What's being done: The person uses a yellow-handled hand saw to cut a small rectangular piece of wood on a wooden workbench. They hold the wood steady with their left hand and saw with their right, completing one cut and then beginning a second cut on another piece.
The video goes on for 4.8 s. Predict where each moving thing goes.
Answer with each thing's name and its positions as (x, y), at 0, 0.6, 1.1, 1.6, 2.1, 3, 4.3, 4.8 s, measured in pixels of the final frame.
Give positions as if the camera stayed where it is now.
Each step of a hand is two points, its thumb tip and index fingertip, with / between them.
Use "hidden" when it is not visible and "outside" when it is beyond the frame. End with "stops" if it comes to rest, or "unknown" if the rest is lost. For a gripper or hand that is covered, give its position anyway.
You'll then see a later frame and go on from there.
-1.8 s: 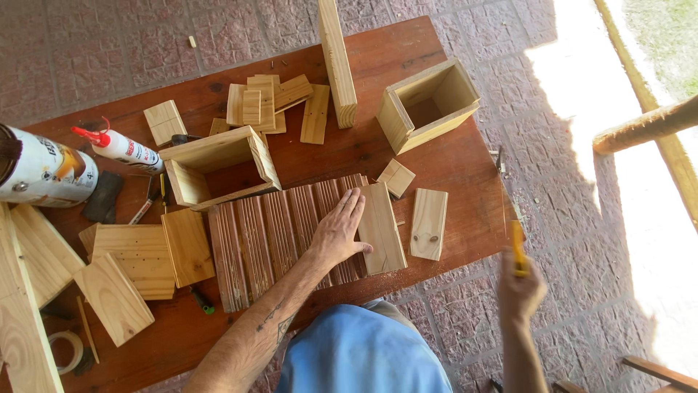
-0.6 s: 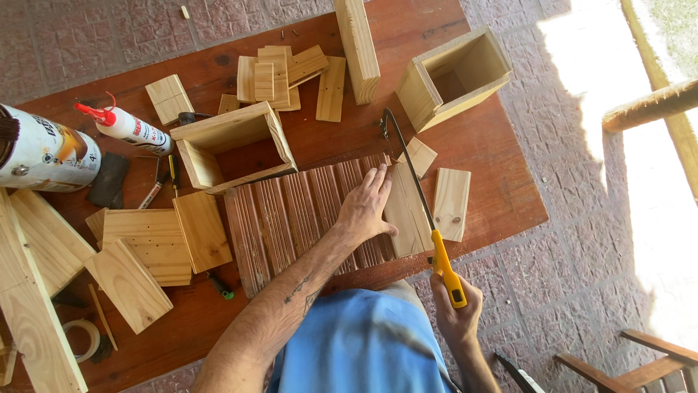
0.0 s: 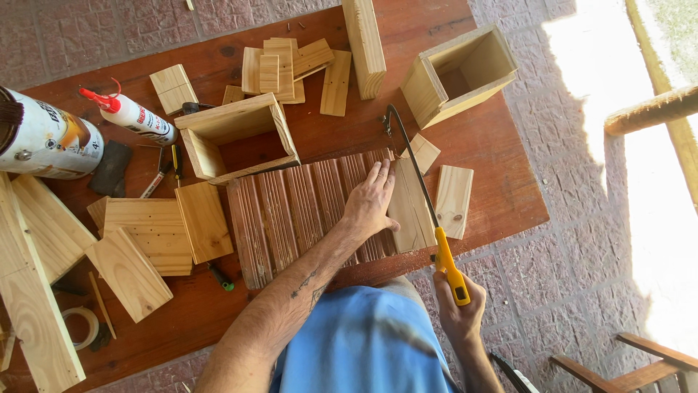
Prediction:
yellow-handled hacksaw: (433, 215) (428, 204) (424, 195) (424, 191) (429, 212) (440, 210) (425, 185) (431, 206)
right hand: (437, 275)/(447, 302) (431, 261)/(434, 283) (427, 250)/(430, 272) (429, 247)/(424, 266) (431, 271)/(432, 292) (444, 269)/(445, 289) (427, 241)/(430, 261) (436, 263)/(439, 287)

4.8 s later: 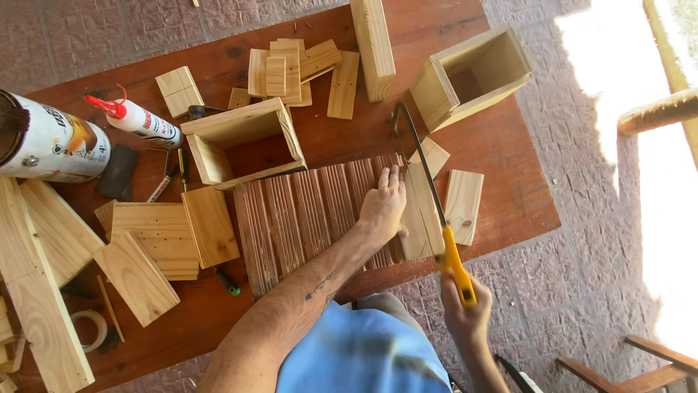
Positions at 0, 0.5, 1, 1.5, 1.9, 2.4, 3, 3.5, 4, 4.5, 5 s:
yellow-handled hacksaw: (442, 216) (439, 210) (432, 190) (445, 225) (445, 221) (431, 191) (443, 217) (434, 193) (447, 230) (441, 208) (433, 194)
right hand: (446, 275)/(449, 300) (438, 265)/(442, 289) (433, 246)/(436, 268) (446, 289)/(448, 307) (449, 280)/(450, 302) (433, 247)/(432, 266) (447, 276)/(448, 300) (435, 249)/(437, 270) (450, 291)/(450, 309) (440, 266)/(431, 275) (432, 250)/(431, 270)

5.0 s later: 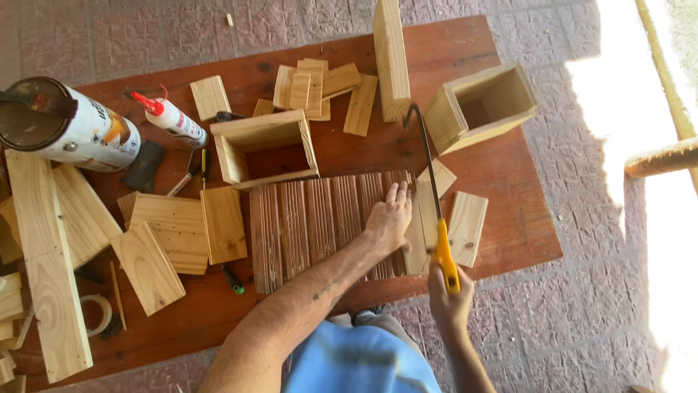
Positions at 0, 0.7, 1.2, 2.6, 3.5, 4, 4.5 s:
yellow-handled hacksaw: (438, 210) (441, 205) (447, 240) (444, 226) (450, 236) (438, 206) (449, 248)
right hand: (433, 263)/(431, 282) (436, 259)/(435, 277) (445, 298)/(440, 319) (440, 282)/(429, 284) (450, 292)/(446, 315) (434, 257)/(436, 281) (446, 304)/(444, 326)

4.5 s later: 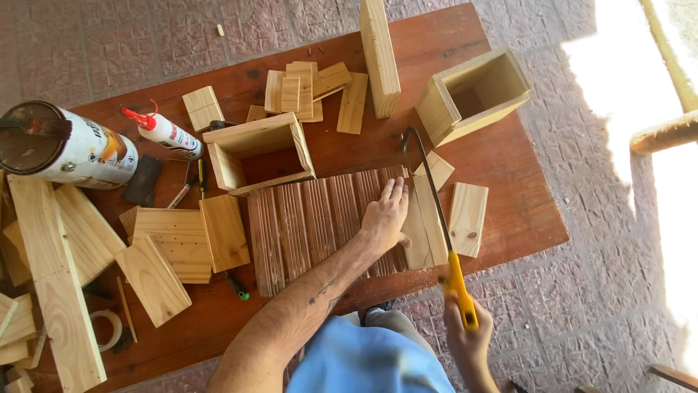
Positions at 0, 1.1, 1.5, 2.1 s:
yellow-handled hacksaw: (448, 240) (446, 237) (450, 248) (435, 201)
right hand: (450, 297)/(449, 319) (449, 294)/(449, 317) (454, 308)/(453, 332) (434, 256)/(438, 274)

